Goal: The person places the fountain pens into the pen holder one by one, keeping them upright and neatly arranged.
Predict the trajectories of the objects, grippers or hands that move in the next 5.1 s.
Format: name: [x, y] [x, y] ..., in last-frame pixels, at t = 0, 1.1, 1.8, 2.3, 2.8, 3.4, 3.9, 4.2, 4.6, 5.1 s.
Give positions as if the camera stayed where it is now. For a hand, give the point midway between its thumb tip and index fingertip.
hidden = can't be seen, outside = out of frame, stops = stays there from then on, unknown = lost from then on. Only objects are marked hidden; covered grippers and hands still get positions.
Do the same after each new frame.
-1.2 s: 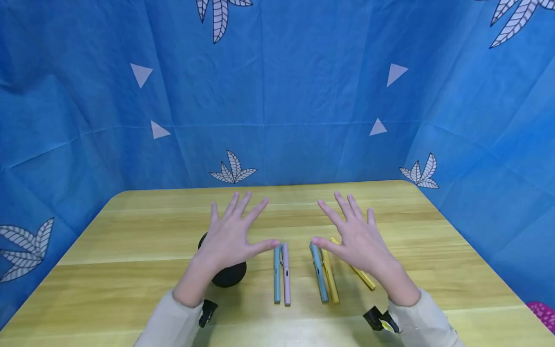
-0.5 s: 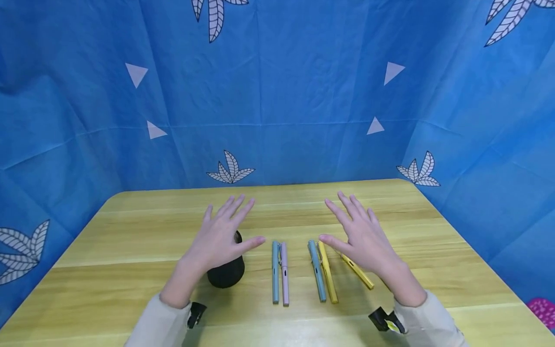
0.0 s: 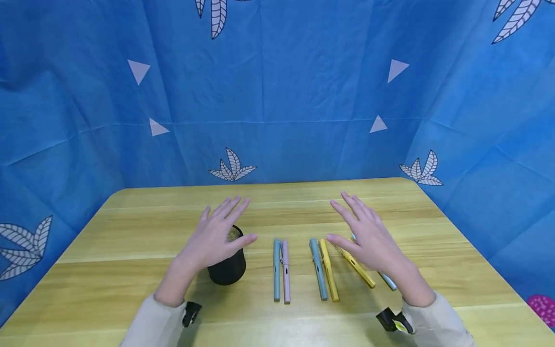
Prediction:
left hand: [255, 217] [233, 225] [223, 231] [214, 237] [211, 240] stops
right hand: [331, 218] [343, 228] [350, 232] [357, 235] [363, 232] [369, 232] [372, 237] stops

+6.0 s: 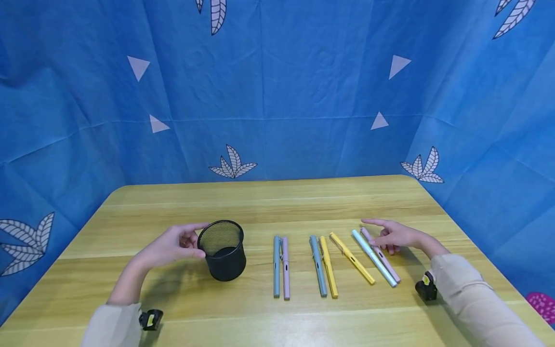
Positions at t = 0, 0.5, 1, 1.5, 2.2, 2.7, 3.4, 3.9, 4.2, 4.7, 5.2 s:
pale lilac fountain pen: [381, 255] [382, 255] [384, 255] [384, 256] [386, 256] [387, 253] [385, 245] [379, 238] [373, 234] [364, 226] [351, 220]
right hand: [367, 231] [369, 231] [370, 233] [371, 234] [374, 236] [376, 234] [379, 222] [376, 215] [372, 210] [363, 204] [352, 198]

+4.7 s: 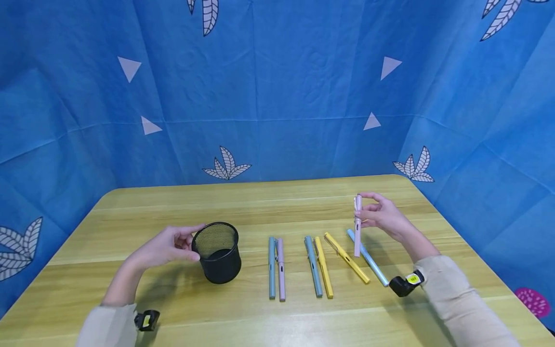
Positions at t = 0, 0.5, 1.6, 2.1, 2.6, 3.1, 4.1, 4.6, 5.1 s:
pale lilac fountain pen: [358, 226] [346, 220] [315, 214] [301, 213] [285, 211] [273, 210] [247, 211] [238, 222] [231, 234]
right hand: [357, 203] [346, 198] [323, 193] [311, 193] [297, 191] [286, 189] [261, 189] [247, 200] [238, 210]

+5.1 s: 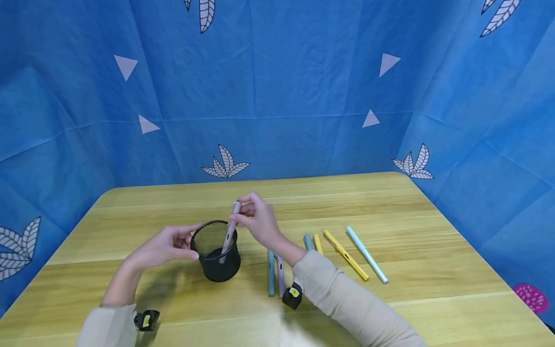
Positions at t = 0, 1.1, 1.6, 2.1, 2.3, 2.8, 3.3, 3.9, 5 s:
pale lilac fountain pen: [230, 232] [220, 247] stops
right hand: [236, 209] [231, 218] [232, 220] [240, 220] [246, 220] [259, 218] [281, 217] [297, 219] [326, 224]

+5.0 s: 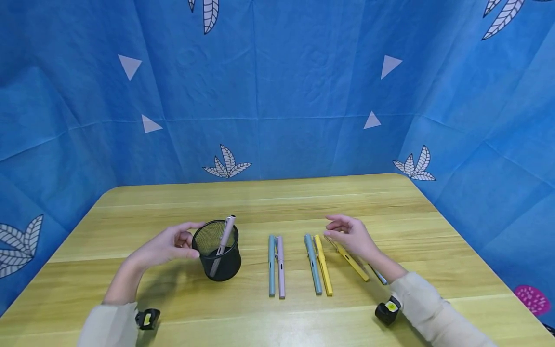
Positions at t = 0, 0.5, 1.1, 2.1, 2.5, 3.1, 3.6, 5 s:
light blue fountain pen: [369, 259] [369, 259] [369, 259] [369, 259] [369, 259] [366, 255] [368, 253] [349, 230]
right hand: [327, 224] [341, 224] [349, 226] [357, 227] [354, 231] [351, 234] [352, 234] [346, 208]

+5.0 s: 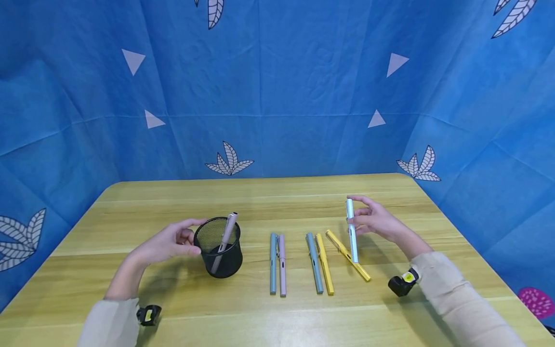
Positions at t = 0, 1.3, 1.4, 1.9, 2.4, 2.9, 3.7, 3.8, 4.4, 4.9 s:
light blue fountain pen: [352, 230] [321, 212] [319, 212] [307, 211] [292, 210] [275, 213] [259, 212] [257, 211] [245, 219] [236, 230]
right hand: [349, 208] [331, 193] [329, 193] [317, 192] [303, 192] [288, 194] [273, 192] [271, 192] [255, 198] [245, 211]

